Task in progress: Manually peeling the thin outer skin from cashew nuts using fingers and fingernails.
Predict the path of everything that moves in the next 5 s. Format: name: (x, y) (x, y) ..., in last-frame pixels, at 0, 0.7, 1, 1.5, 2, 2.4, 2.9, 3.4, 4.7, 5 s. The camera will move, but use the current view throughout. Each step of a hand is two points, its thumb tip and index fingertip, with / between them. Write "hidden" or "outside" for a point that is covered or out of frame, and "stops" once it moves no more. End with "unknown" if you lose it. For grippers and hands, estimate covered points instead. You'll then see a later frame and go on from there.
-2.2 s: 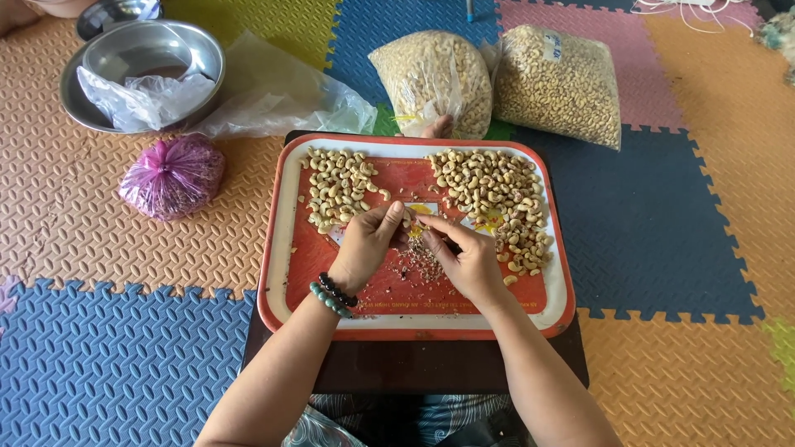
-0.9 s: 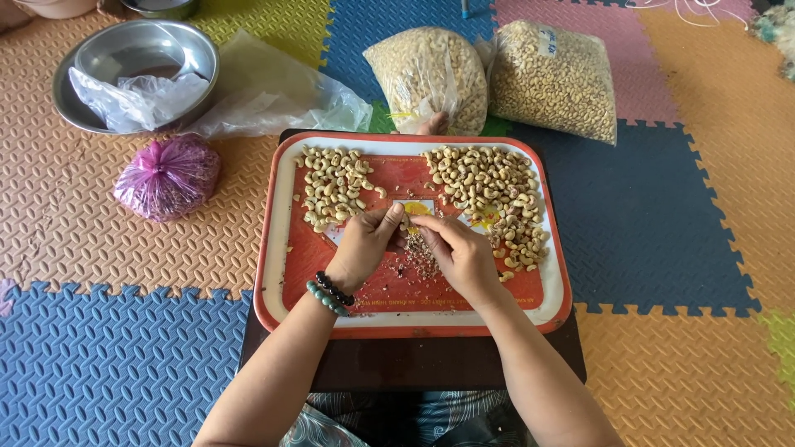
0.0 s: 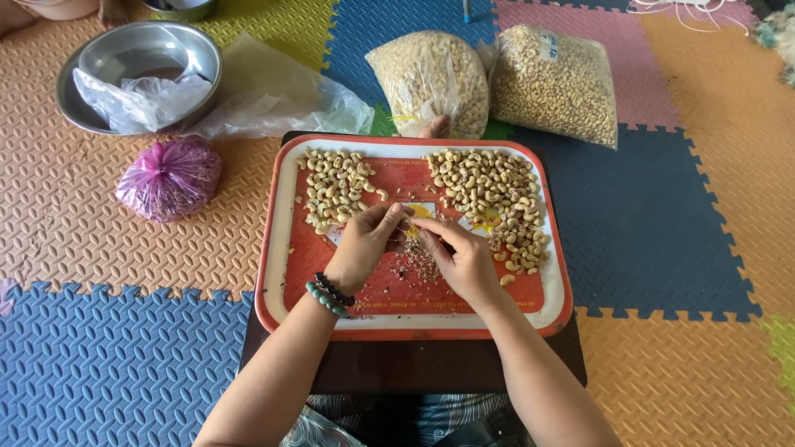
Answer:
cashew nut: (405, 220) (421, 223) (422, 217) stops
left hand: (397, 205)/(408, 215) (416, 227)/(418, 215) (419, 225)/(417, 209) (415, 226)/(411, 205) (418, 230)/(416, 211) (416, 226)/(417, 216) (411, 223)/(415, 210) (408, 221)/(414, 215) stops
right hand: (423, 234)/(414, 220) (435, 224)/(426, 212) (436, 223)/(427, 209) (430, 227)/(423, 212) (429, 225)/(423, 213) (432, 230)/(423, 216) (430, 229)/(421, 212) (431, 229)/(421, 212) (427, 230)/(420, 217) (432, 221)/(424, 213)

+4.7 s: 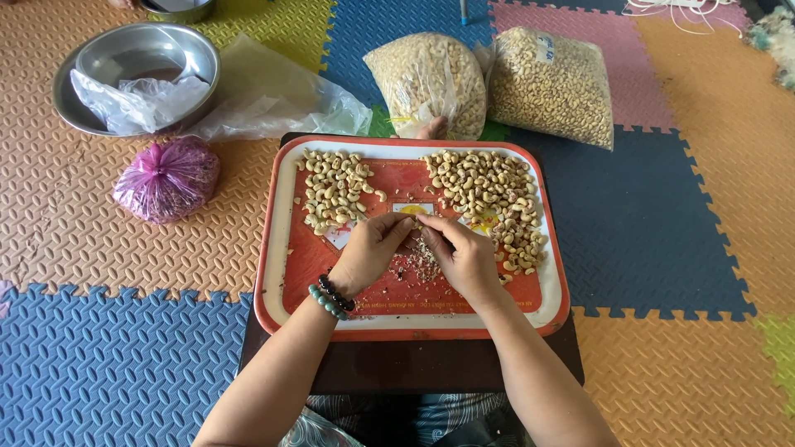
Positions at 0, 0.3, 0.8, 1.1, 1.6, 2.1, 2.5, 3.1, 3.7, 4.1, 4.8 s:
left hand: (406, 222)/(415, 223) (405, 221)/(415, 217) (408, 222)/(414, 215) (407, 223)/(413, 218) (412, 221)/(411, 209) (412, 221)/(411, 214) (410, 222)/(410, 209) (415, 226)/(413, 214) (418, 232)/(410, 218) (401, 215)/(402, 209) (408, 222)/(407, 206)

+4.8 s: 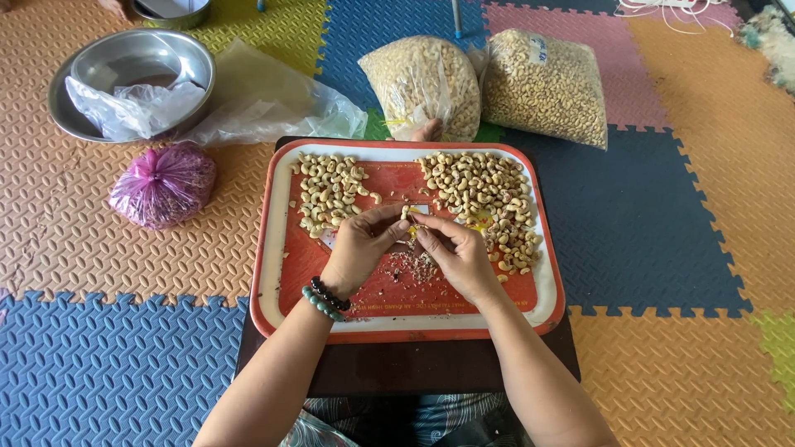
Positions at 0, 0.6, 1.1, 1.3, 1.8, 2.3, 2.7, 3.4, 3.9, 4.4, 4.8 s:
cashew nut: (406, 212) (412, 218) (416, 223) (417, 224) (415, 226) (410, 224) (411, 222) (409, 222) (413, 227) (390, 222) (393, 221)
left hand: (403, 223)/(401, 208) (409, 231)/(406, 211) (408, 230)/(408, 212) (410, 231)/(410, 212) (405, 231)/(404, 220) (408, 225)/(405, 225) (405, 229)/(404, 211) (406, 226)/(405, 217) (410, 233)/(409, 223) (383, 210)/(398, 204) (389, 222)/(401, 204)

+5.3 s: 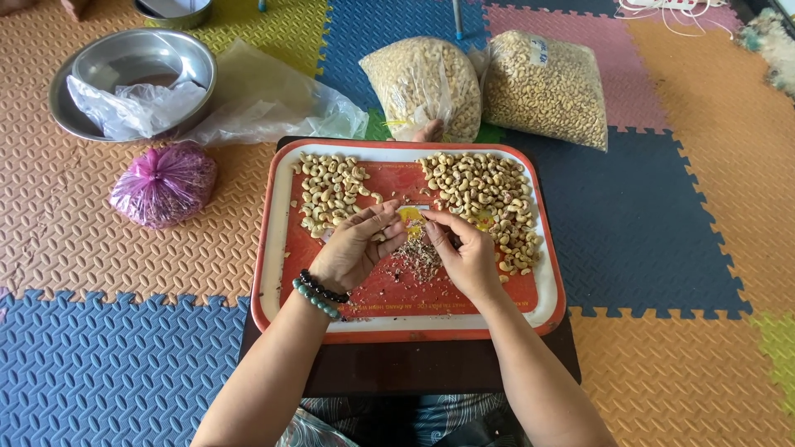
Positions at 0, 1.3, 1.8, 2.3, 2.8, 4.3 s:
left hand: (386, 210)/(396, 203) (375, 209)/(385, 195) (423, 256)/(435, 237) (408, 231)/(411, 217) (400, 220)/(403, 210) (404, 238)/(405, 219)
right hand: (428, 223)/(421, 214) (463, 210)/(462, 173) (440, 221)/(434, 195) (421, 233)/(430, 189) (422, 231)/(410, 219) (419, 236)/(411, 227)

